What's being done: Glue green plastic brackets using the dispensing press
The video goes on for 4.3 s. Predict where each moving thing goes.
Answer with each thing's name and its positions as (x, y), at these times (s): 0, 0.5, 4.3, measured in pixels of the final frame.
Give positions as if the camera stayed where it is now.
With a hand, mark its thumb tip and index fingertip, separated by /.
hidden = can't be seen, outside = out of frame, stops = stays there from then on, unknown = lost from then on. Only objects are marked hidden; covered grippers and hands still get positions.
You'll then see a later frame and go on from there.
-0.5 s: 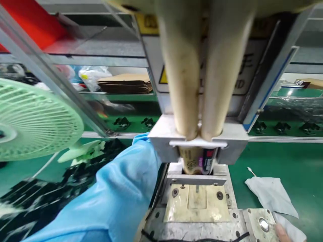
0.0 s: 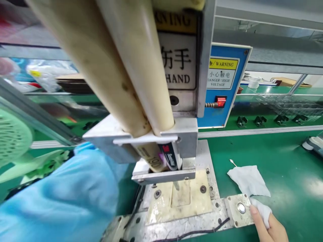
green plastic bracket: hidden (145, 219) (184, 193)
crumpled white wiping cloth: hidden (265, 213) (250, 193)

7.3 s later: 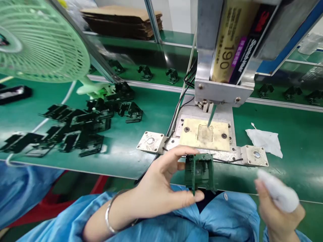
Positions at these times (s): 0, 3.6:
crumpled white wiping cloth: (279, 192) (269, 159)
left hand: (200, 195)/(199, 155) (180, 121)/(180, 116)
right hand: (255, 179)/(264, 183) (259, 153)/(255, 157)

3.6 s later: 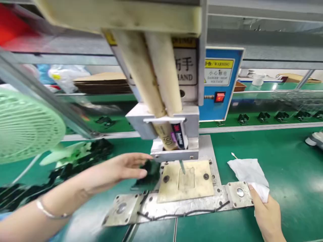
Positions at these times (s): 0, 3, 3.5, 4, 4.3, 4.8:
green plastic bracket: (148, 175) (187, 178) stops
crumpled white wiping cloth: (260, 192) (251, 189) (247, 187) (247, 185) (254, 187) (255, 186)
right hand: (249, 187)/(249, 192) (240, 187)/(241, 193) (240, 185)/(240, 191) (242, 184)/(238, 185) (243, 185)/(244, 192) (241, 181)/(245, 187)

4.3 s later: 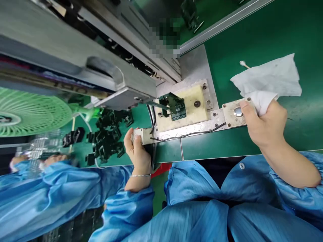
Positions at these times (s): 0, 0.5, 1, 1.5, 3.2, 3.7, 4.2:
left hand: (138, 136)/(133, 130) (137, 138)/(130, 130) (131, 144)/(110, 138) (171, 122)/(164, 97) unknown
right hand: (243, 103)/(247, 109) (242, 98)/(250, 104) (245, 98)/(251, 103) (245, 101)/(248, 107) unknown

